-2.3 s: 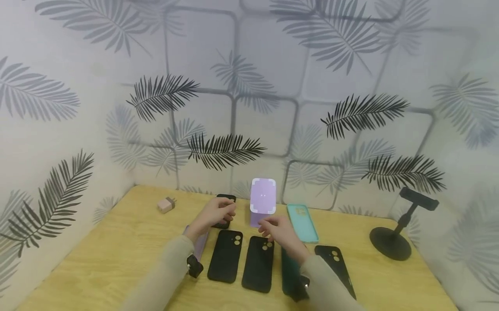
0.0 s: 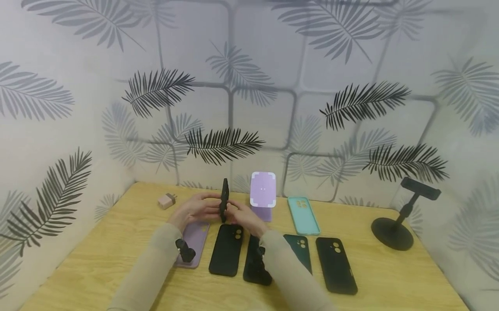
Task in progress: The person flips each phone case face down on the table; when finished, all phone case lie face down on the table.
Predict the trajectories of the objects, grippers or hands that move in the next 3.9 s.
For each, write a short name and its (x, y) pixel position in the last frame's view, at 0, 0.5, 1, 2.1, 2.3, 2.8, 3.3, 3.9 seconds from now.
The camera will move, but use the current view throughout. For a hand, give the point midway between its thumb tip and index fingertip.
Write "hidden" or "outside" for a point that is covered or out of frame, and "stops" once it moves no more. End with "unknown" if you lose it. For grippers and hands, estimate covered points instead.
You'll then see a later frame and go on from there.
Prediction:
left hand: (225, 196) (226, 201) (218, 203) (209, 200) (205, 205) (197, 219) (192, 223) (195, 213)
right hand: (229, 199) (233, 196) (232, 204) (226, 208) (223, 213) (214, 228) (209, 234) (205, 234)

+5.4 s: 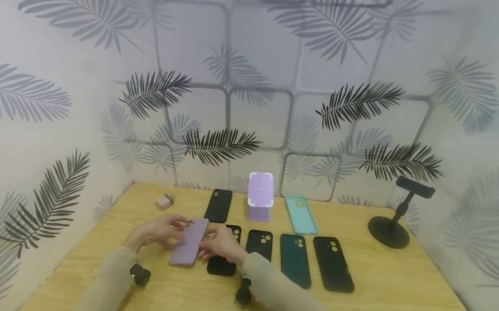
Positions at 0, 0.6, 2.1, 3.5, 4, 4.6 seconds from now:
black phone case: (224, 253) (224, 253) (224, 253) (220, 244) stops
left hand: (195, 225) (192, 222) (222, 227) (225, 213) (228, 216) (225, 223)
right hand: (205, 232) (207, 234) (241, 234) (227, 228) (227, 226) (237, 227)

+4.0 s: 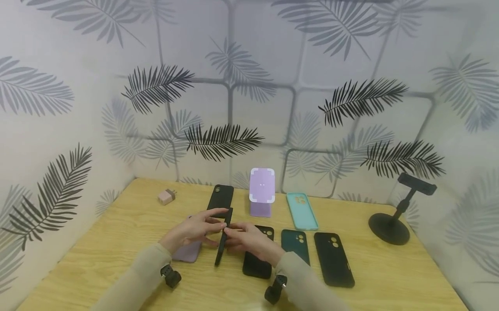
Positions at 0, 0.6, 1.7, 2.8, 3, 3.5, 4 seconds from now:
left hand: (230, 212) (226, 218) (226, 216) (248, 225) (252, 228) (252, 221) (253, 216)
right hand: (229, 221) (239, 223) (240, 229) (271, 228) (273, 233) (272, 233) (265, 229)

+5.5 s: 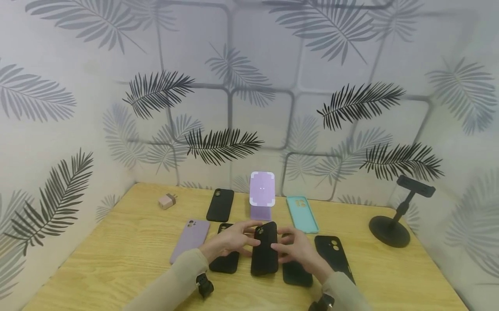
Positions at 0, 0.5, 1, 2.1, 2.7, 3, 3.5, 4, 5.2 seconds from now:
dark teal phone case: (297, 263) (297, 263) (297, 263) (296, 259) (296, 254) (295, 253) (292, 252) (293, 252) (298, 257)
left hand: (262, 227) (259, 227) (259, 224) (284, 237) (284, 228) (284, 228) (288, 227) (290, 233) (288, 235)
right hand: (273, 232) (274, 238) (277, 237) (304, 243) (301, 241) (298, 238) (292, 235) (292, 233) (305, 244)

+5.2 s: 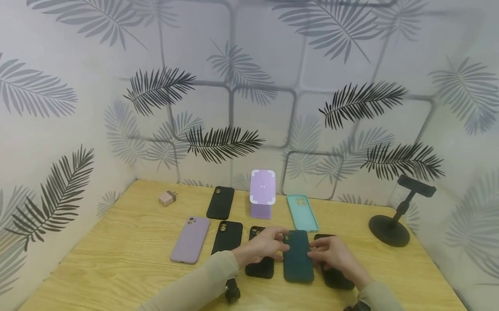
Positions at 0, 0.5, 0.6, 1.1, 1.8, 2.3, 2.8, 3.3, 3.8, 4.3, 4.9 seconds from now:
left hand: (288, 233) (288, 233) (289, 232) (298, 231) (315, 240) (315, 238) (314, 234) (321, 236) (321, 241) (319, 242) (315, 240)
right hand: (305, 243) (306, 243) (307, 241) (323, 238) (337, 248) (336, 249) (327, 245) (325, 243) (331, 237) (337, 247) (338, 249)

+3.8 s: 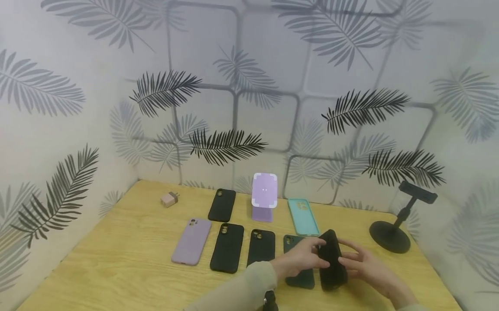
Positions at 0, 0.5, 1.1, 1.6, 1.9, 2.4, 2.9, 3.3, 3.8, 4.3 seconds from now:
large black phone case: (332, 259) (337, 265) (336, 270) stops
left hand: (323, 245) (320, 246) (316, 244) (304, 225) (297, 219) (293, 216) (294, 214) (301, 211) (301, 213) (294, 217)
right hand: (332, 241) (338, 252) (339, 253) (326, 233) (318, 223) (310, 219) (308, 216) (303, 212) (304, 208) (310, 212)

